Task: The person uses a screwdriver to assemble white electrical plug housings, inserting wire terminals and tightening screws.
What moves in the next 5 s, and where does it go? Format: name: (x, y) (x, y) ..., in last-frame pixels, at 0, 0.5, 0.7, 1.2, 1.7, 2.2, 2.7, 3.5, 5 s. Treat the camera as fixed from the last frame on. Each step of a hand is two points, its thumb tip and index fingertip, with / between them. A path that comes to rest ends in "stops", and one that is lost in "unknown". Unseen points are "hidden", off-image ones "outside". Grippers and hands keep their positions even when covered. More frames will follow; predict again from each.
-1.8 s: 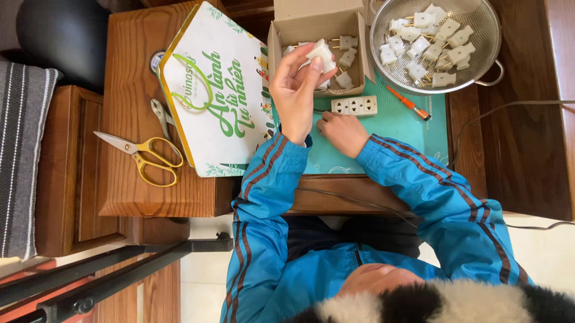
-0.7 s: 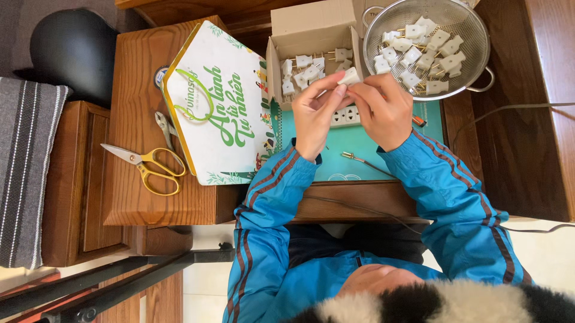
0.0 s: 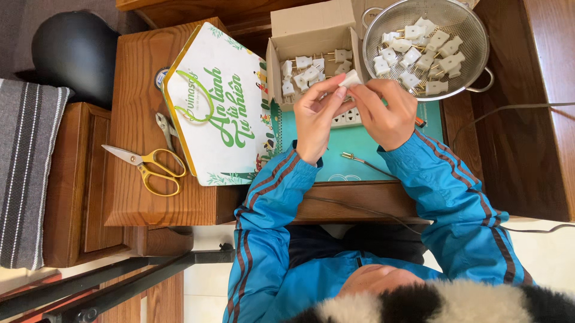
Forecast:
white plug housing: (350, 80) (351, 81) (350, 82) (355, 78) (345, 79) (325, 72) (327, 76) (320, 69) (342, 82)
left hand: (344, 89)/(344, 74) (346, 90)/(345, 76) (344, 90)/(341, 74) (351, 92)/(352, 77) (345, 92)/(342, 79) (330, 84)/(322, 72) (331, 85)/(325, 74) (318, 76)/(318, 70) (333, 84)/(335, 94)
right hand: (357, 85)/(354, 87) (355, 84)/(359, 77) (353, 87)/(353, 68) (354, 83)/(354, 71) (348, 85)/(346, 73) (329, 144)/(323, 135) (323, 156)/(324, 151) (329, 141)/(328, 138) (348, 87)/(343, 79)

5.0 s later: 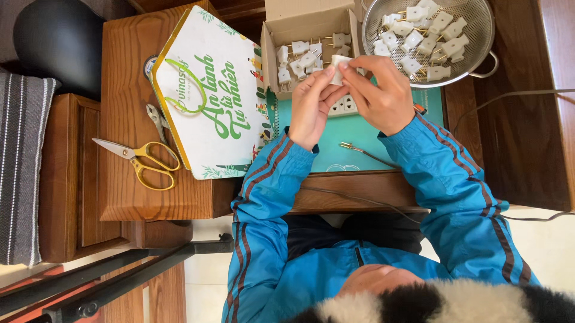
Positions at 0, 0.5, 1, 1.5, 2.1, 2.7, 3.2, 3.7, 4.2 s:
white plug housing: (341, 68) (325, 59) (316, 57) (307, 54) (317, 60) stops
orange screwdriver: (418, 108) (400, 100) (395, 97) (389, 94) (369, 57) (365, 61) (360, 65) (372, 70) (372, 72)
left hand: (331, 70)/(333, 82) (316, 62)/(327, 58) (307, 61)/(318, 54) (299, 59)/(309, 54) (308, 65)/(318, 60) (312, 66)/(323, 60) (316, 66)/(323, 60) (319, 66)/(319, 61) (317, 70)/(315, 62)
right hand: (347, 74)/(342, 65) (366, 69)/(370, 60) (404, 114)/(417, 105) (436, 103)/(430, 95) (385, 68)/(391, 60) (381, 71)/(385, 64) (377, 76)/(376, 68) (378, 81)/(396, 67) (394, 80)/(394, 72)

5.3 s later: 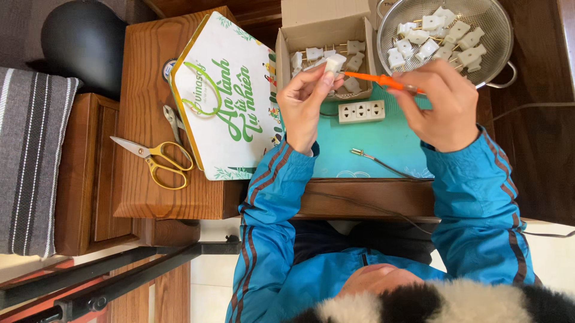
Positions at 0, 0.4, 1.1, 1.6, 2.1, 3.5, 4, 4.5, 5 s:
white plug housing: (333, 66) (338, 67) (337, 65) (340, 64) (342, 64) (344, 65) (341, 65) (328, 61) (363, 85)
left hand: (331, 78)/(330, 69) (336, 80)/(335, 71) (336, 78)/(333, 67) (338, 79)/(338, 69) (341, 81)/(339, 74) (343, 85)/(339, 76) (341, 86)/(336, 74) (326, 77)/(323, 65) (368, 97)/(366, 80)
right hand: (391, 85)/(400, 77) (387, 96)/(401, 82) (391, 84)/(394, 72) (387, 86)/(392, 76) (394, 85)/(397, 74) (397, 82)/(398, 73) (396, 82)/(396, 74) (395, 78)/(395, 72) (374, 90)/(385, 75)

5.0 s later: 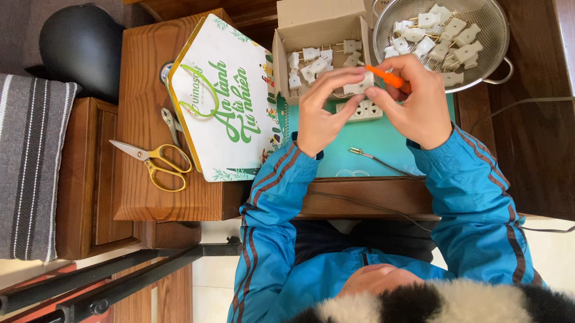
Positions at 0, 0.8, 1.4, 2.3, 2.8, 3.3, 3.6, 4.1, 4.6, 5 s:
white plug housing: (358, 83) (363, 85) (364, 82) (328, 69) (300, 59) (326, 67) (316, 66) (328, 70) (333, 70) (331, 86)
orange screwdriver: (389, 78) (384, 86) (382, 89) (464, 44) (532, 50) (511, 48) (457, 60) (395, 73) (386, 75) (401, 65)
left hand: (364, 95)/(362, 78) (363, 94)/(358, 74) (354, 91)/(349, 83) (318, 74)/(311, 71) (301, 70)/(283, 53) (319, 73)/(313, 58) (313, 73)/(304, 60) (329, 80)/(319, 57) (332, 79)/(323, 54) (328, 95)/(321, 74)
right hand: (370, 88)/(381, 72) (377, 88)/(376, 76) (375, 89)/(374, 78) (447, 45)/(426, 35) (548, 38)/(510, 36) (518, 31)/(478, 43) unknown

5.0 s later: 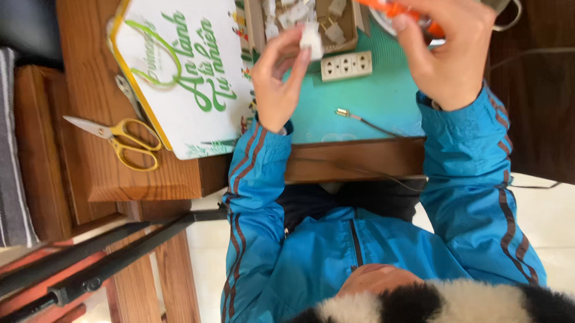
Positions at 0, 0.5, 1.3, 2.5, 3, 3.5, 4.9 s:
white plug housing: (311, 41) hidden hidden hidden hidden (288, 147) hidden
orange screwdriver: (397, 11) (394, 11) (390, 10) (391, 32) (435, 24) outside (396, 46)
dark cord with brass pins: (361, 120) (361, 120) (350, 75) (319, 59) (334, 78) hidden (329, 66)
left hand: (309, 53)/(298, 26) (315, 106)/(310, 94) (332, 61)/(331, 49) (296, 32)/(298, 13) (306, 35)/(307, 13) unknown

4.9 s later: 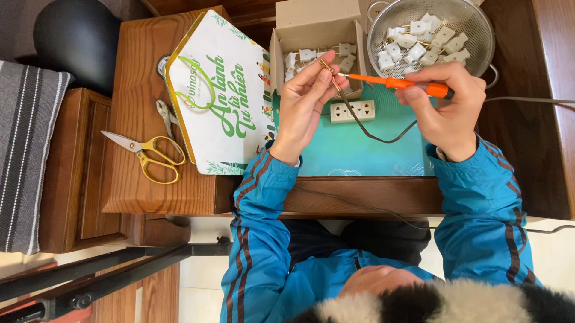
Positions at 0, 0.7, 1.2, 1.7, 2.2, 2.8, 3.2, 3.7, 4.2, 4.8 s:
orange screwdriver: (398, 83) (394, 82) (394, 77) (391, 79) (393, 80) (391, 81) (392, 80) (421, 78) (369, 104) (368, 105)
dark cord with brass pins: (344, 96) (344, 99) (342, 100) (340, 99) (343, 97) (342, 99) (342, 98) (344, 96) (353, 109) (350, 104)
left hand: (327, 76)/(332, 57) (334, 78)/(335, 60) (335, 79)/(335, 62) (332, 78)/(332, 61) (336, 78)/(337, 61) (333, 77)/(335, 62) (336, 78)/(335, 62) (334, 75)/(336, 61) (348, 83)/(348, 69) (340, 80)/(342, 66)
right hand: (408, 83)/(414, 77) (406, 83)/(410, 76) (402, 78)/(410, 73) (405, 79)/(414, 70) (415, 77)/(416, 70) (410, 79)/(411, 72) (412, 79)/(410, 74) (428, 73)/(434, 71) (357, 101)/(362, 107) (359, 103)/(356, 105)

